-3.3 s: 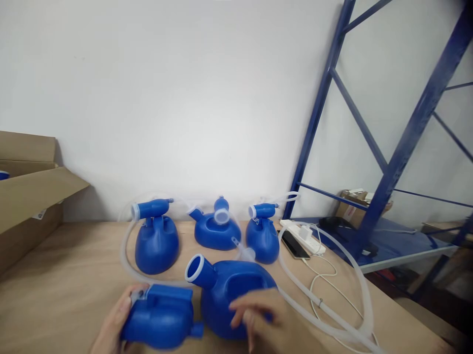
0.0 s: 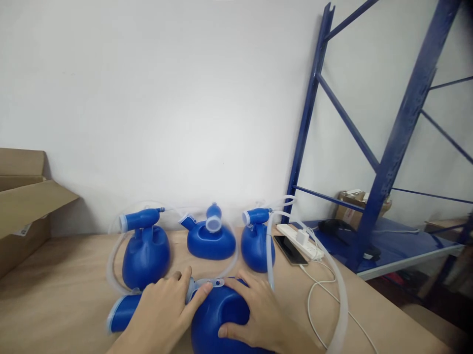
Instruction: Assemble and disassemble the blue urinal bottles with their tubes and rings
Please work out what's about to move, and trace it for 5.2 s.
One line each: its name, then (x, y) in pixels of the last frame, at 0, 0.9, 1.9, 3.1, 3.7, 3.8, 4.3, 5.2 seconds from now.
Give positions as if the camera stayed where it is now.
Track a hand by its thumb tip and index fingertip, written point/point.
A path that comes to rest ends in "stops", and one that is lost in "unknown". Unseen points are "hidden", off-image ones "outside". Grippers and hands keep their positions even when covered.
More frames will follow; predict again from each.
wide blue urinal funnel: (127, 313) (127, 313) (127, 313) (152, 281) (172, 269) (173, 266) (172, 268) (187, 295)
translucent tube with cap: (341, 280) (338, 279) (346, 286) (165, 324) (334, 269) (335, 275) (334, 280) (327, 283)
left hand: (202, 280)/(192, 282) (199, 280)/(199, 290) (200, 283)/(203, 295) (133, 291)/(152, 258) (177, 290)/(180, 240) (174, 286)/(177, 236) (175, 290)/(176, 239) (187, 315)/(179, 271)
right hand: (217, 343)/(221, 282) (205, 291)/(223, 302) (207, 293)/(233, 299) (266, 230)/(263, 230) (246, 246)/(229, 224) (238, 254)/(226, 227) (232, 262)/(226, 240) (226, 284)/(227, 276)

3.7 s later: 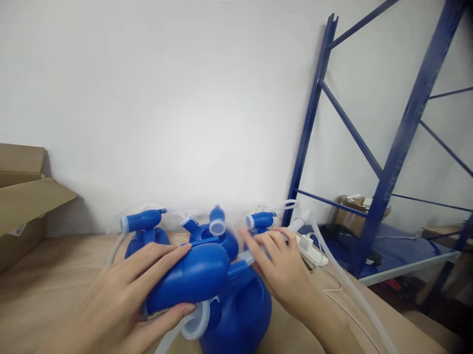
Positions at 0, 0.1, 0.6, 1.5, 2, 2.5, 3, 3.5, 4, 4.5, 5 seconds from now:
wide blue urinal funnel: (189, 277) (189, 273) (188, 275) (201, 306) (194, 300) (204, 272) (208, 270) (188, 254) (185, 258) (194, 270) (190, 269)
translucent tube with cap: (343, 275) (346, 282) (345, 288) (337, 289) (329, 287) (283, 219) (291, 214) (261, 219) (266, 227) (269, 229) (272, 233)
left hand: (186, 298)/(190, 245) (183, 294)/(187, 241) (184, 297)/(185, 244) (197, 325)/(186, 277) (207, 313)/(197, 272) (197, 282)/(205, 255) (186, 277)/(210, 261) (173, 260)/(184, 233) (169, 264)/(182, 234) (182, 286)/(187, 243) (179, 284)/(187, 242)
right hand: (255, 251)/(237, 229) (248, 259)/(235, 231) (243, 268)/(234, 245) (240, 292)/(237, 283) (236, 301)/(231, 275) (253, 269)/(239, 261) (257, 263)/(254, 263) (273, 233)/(276, 215) (285, 212)/(274, 211) (243, 252)/(234, 242) (242, 262)/(236, 245)

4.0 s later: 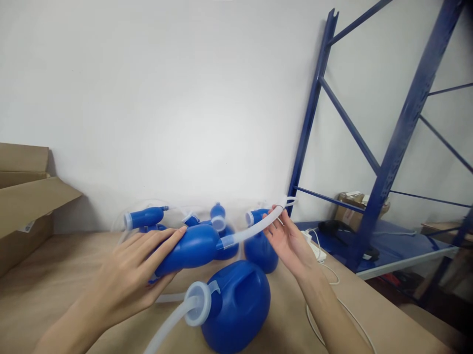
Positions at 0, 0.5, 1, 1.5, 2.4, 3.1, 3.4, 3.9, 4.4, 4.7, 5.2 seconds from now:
blue urinal bottle: (236, 307) (236, 307) (236, 307) (236, 307) (236, 307) (236, 307) (236, 307) (236, 307) (236, 307) (229, 298) (225, 306)
wide blue urinal funnel: (188, 249) (196, 260) (192, 259) (196, 250) (196, 247) (190, 264) (158, 243) (162, 240) (177, 232) (188, 251) (199, 263)
translucent tube with cap: (265, 222) (266, 224) (270, 227) (272, 225) (281, 224) (256, 217) (264, 229) (264, 232) (270, 226) (278, 233) (278, 235)
left hand: (172, 257)/(184, 228) (185, 276)/(190, 236) (182, 274)/(190, 235) (164, 259)/(190, 236) (167, 261)/(193, 237) (187, 276)/(188, 237) (165, 259)/(157, 225) (165, 256)/(157, 226) (174, 233)/(165, 221) (187, 249)/(180, 241) (192, 267)/(191, 251)
right hand: (283, 208)/(273, 207) (242, 244)/(234, 235) (241, 254)/(236, 239) (236, 255)/(230, 227) (237, 255)/(228, 240) (232, 241)/(223, 243) unknown

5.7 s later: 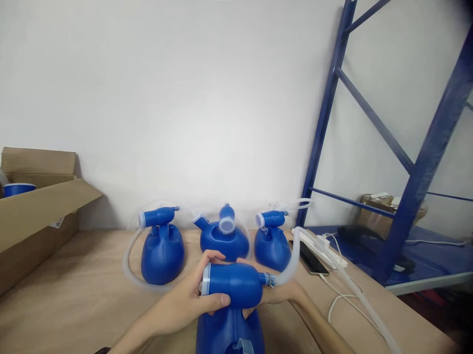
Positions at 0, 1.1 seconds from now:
blue urinal bottle: (230, 330) (242, 294)
wide blue urinal funnel: (234, 285) (220, 233)
translucent tube with cap: (296, 251) (338, 225)
left hand: (230, 296)/(224, 258) (213, 351)/(218, 260)
right hand: (241, 329)/(225, 274) (254, 247)/(243, 241)

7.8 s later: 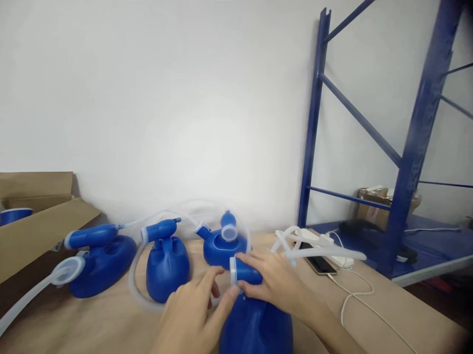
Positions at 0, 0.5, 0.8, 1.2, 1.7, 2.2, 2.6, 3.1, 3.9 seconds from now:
blue urinal bottle: (256, 326) (255, 340) (252, 338) (253, 336) (255, 338) (255, 347) (254, 343) (260, 344) (259, 349)
cylindrical blue urinal funnel: (249, 271) (245, 279) (243, 277) (242, 272) (240, 278) (231, 287) (235, 281) (240, 281) (230, 287)
translucent tube with cap: (325, 252) (333, 258) (327, 250) (323, 239) (328, 259) (323, 263) (329, 271) (328, 265) (332, 246)
translucent round lid: hidden (233, 276) (230, 276) (224, 272) (208, 282) (157, 346) (157, 346) (157, 346) hidden
white funnel ring: (235, 271) (232, 272) (230, 272) (227, 272) (224, 275) (213, 288) (218, 279) (160, 302) hidden
right hand: (241, 282)/(234, 256) (235, 289)/(233, 263) (234, 286)/(232, 262) (235, 283)/(232, 261) (242, 298)/(228, 258) (229, 304)/(215, 267) (228, 297)/(219, 261) (235, 297)/(225, 259) (227, 300)/(226, 267)

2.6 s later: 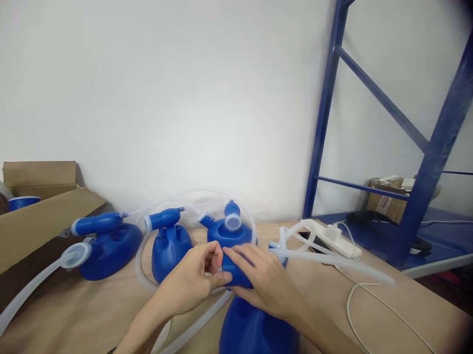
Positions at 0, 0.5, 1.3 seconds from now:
blue urinal bottle: (258, 328) (265, 332) (264, 339)
translucent tube with cap: (340, 261) (340, 256) (348, 235)
white funnel ring: (221, 266) (163, 288) hidden
left hand: (230, 277)/(217, 269) (159, 311)/(169, 289) (228, 291)/(222, 234)
right hand: (231, 283)/(222, 249) (238, 285)/(228, 247) (230, 288)/(229, 256)

